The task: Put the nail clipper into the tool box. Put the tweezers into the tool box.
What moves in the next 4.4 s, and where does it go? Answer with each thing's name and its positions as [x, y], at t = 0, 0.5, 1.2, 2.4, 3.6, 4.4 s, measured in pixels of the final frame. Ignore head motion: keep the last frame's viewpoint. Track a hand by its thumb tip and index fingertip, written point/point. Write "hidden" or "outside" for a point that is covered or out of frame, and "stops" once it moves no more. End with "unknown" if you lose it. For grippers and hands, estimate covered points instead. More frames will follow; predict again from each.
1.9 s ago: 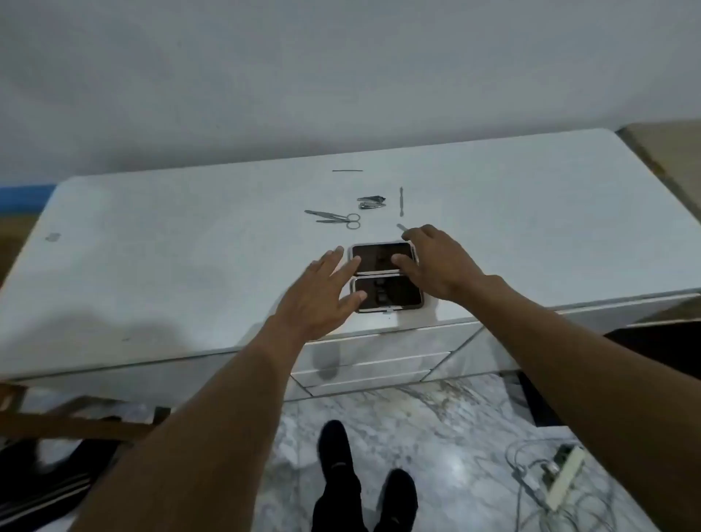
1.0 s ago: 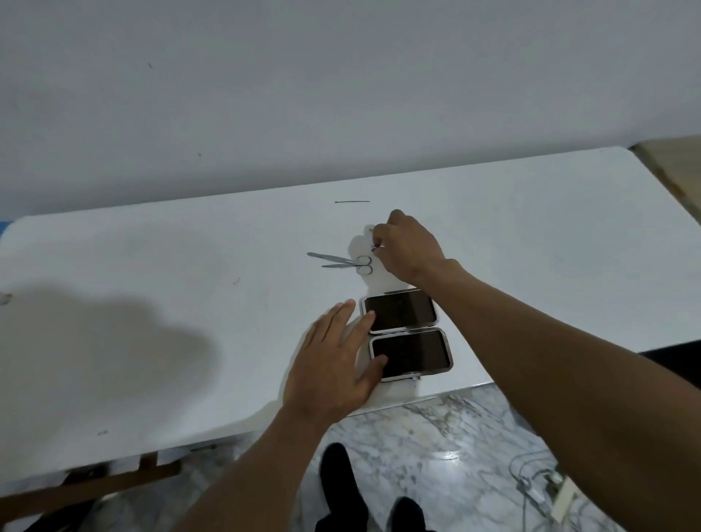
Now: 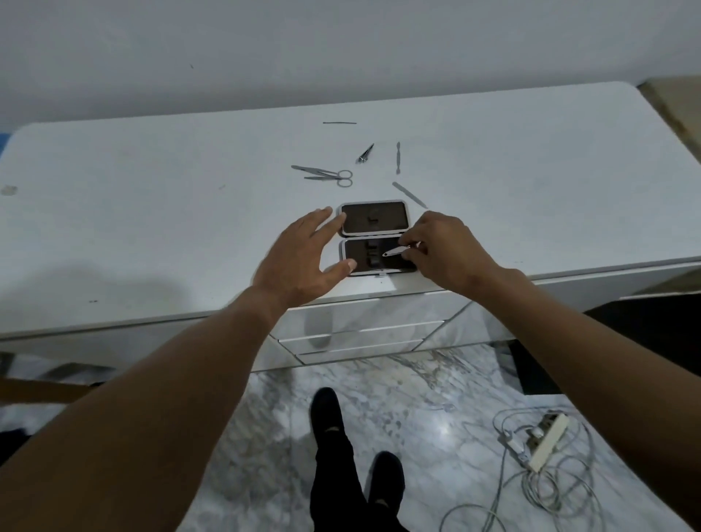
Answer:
straight-edge silver nail clipper: [399, 250] [396, 257] [372, 261] stops
slanted silver nail clipper: [365, 154] [365, 154] [365, 154] hidden [413, 230] [373, 244]
right hand: [406, 249]/[399, 243] [411, 252]/[405, 257] [393, 255]/[383, 256] [359, 157]/[364, 161] [408, 236]/[406, 228] [393, 239]/[386, 240]

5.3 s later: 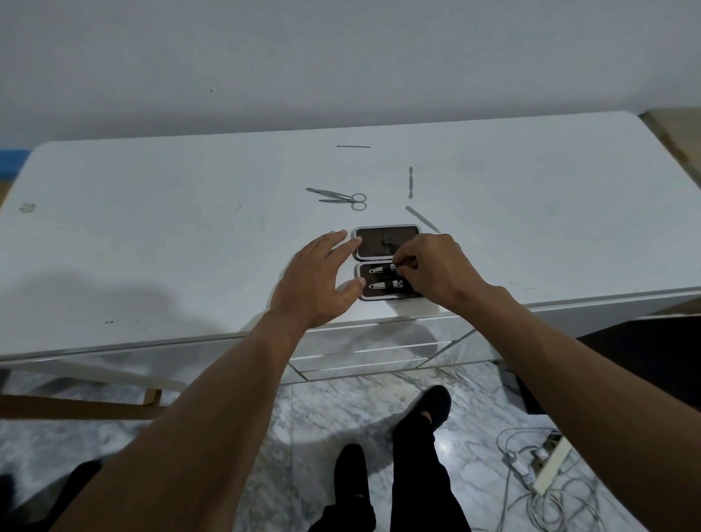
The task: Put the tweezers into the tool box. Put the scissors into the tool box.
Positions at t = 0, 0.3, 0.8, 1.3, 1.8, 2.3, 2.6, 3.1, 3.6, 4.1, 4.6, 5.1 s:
small metal scissors: [347, 202] [347, 202] [347, 202] [345, 200] [357, 195] [396, 231] [414, 264] [411, 277] [396, 278] stops
right hand: [405, 263]/[394, 260] [406, 265]/[395, 263] [381, 207]/[378, 215] [362, 191]/[359, 190] [375, 192]/[375, 186] [422, 229]/[427, 230] [441, 264]/[444, 259] [438, 266]/[439, 265] [424, 268]/[424, 272] [422, 268]/[422, 272] [414, 267]/[413, 272] [411, 235]/[408, 242]

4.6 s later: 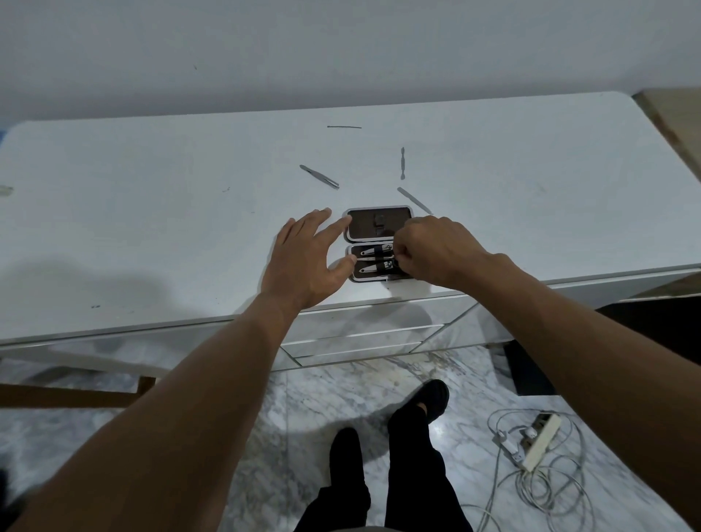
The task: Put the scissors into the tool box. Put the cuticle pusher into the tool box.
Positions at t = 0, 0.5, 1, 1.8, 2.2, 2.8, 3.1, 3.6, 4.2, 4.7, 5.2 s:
metal tweezers: [320, 177] [320, 177] [312, 172] [357, 183] [397, 223] [400, 221] [388, 224] [387, 223] [380, 223] stops
right hand: [406, 248]/[405, 254] [403, 215]/[400, 223] [326, 171]/[331, 173] [370, 180]/[369, 176] [419, 217]/[414, 221] [417, 212]/[415, 218] [401, 216]/[397, 219] [410, 214]/[408, 223] [406, 214]/[398, 219] [398, 215]/[390, 220] [397, 209]/[394, 215]

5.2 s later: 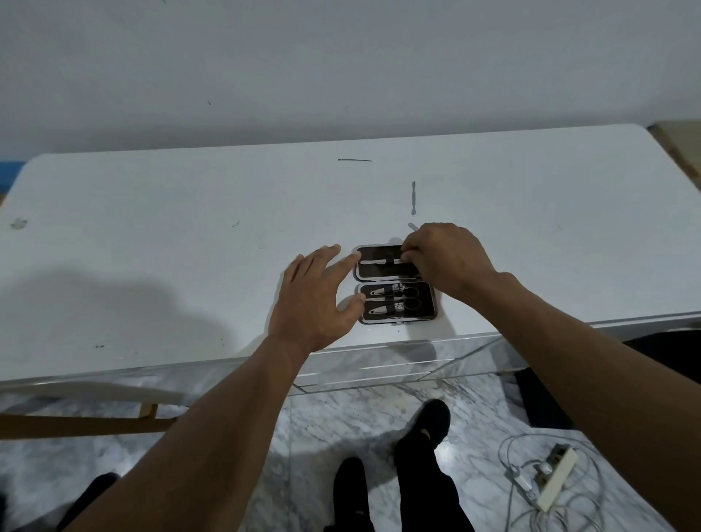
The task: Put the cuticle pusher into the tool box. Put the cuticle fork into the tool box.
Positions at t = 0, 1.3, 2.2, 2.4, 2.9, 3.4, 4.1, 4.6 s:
flat metal nail file: [414, 227] [425, 242] [414, 269] [414, 266] [404, 267] [398, 268] [415, 267] [412, 267]
right hand: [408, 248]/[404, 253] [439, 245]/[435, 247] [429, 266]/[418, 266] [426, 264]/[415, 265] [415, 262]/[403, 265] [411, 263]/[398, 263] [437, 257]/[426, 263] [432, 258]/[428, 270]

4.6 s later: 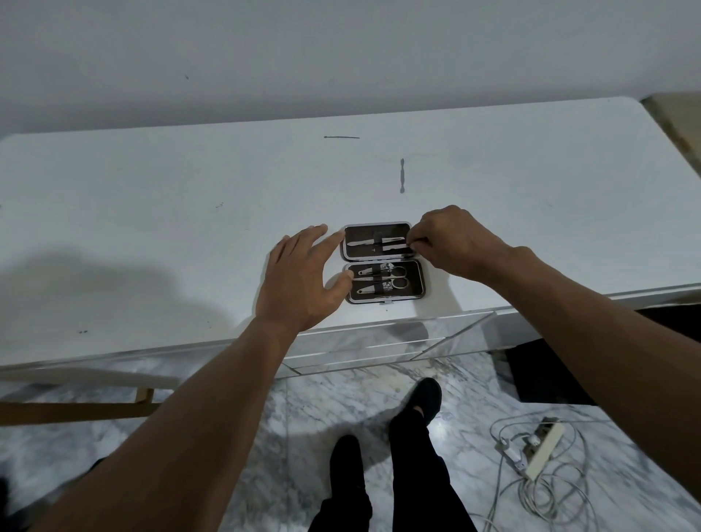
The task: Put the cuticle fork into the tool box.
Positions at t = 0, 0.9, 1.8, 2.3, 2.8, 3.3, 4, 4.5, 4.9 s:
flat metal nail file: [401, 246] [396, 246] [399, 245] [400, 248] [400, 247] [399, 246] [390, 245] [372, 248] [370, 249]
right hand: [420, 236]/[416, 249] [418, 238]/[412, 246] [417, 236]/[415, 243] [426, 233]/[410, 241] [429, 232]/[407, 239] [429, 233]/[413, 239] [425, 238]/[413, 244] [402, 242]/[383, 246] [402, 243]/[379, 244]

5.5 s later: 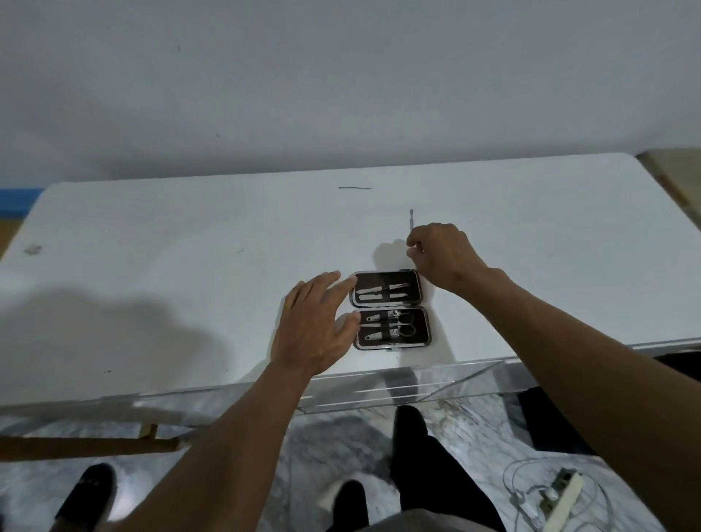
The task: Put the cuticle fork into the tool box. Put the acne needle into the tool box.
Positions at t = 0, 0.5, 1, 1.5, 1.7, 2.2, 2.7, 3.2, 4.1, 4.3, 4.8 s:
double-ended metal cuticle pusher: [412, 223] [404, 218] [399, 227] [417, 267] [416, 274] [411, 278] [407, 276] [397, 278] [380, 279] stops
right hand: [414, 246]/[412, 244] [422, 223]/[414, 218] [406, 234]/[404, 240] [426, 274]/[420, 270] [430, 277]/[417, 276] [425, 272]/[417, 275] [425, 266]/[411, 268] [416, 271]/[404, 275] [404, 272]/[393, 276] [413, 259]/[405, 262] [386, 214]/[388, 220]

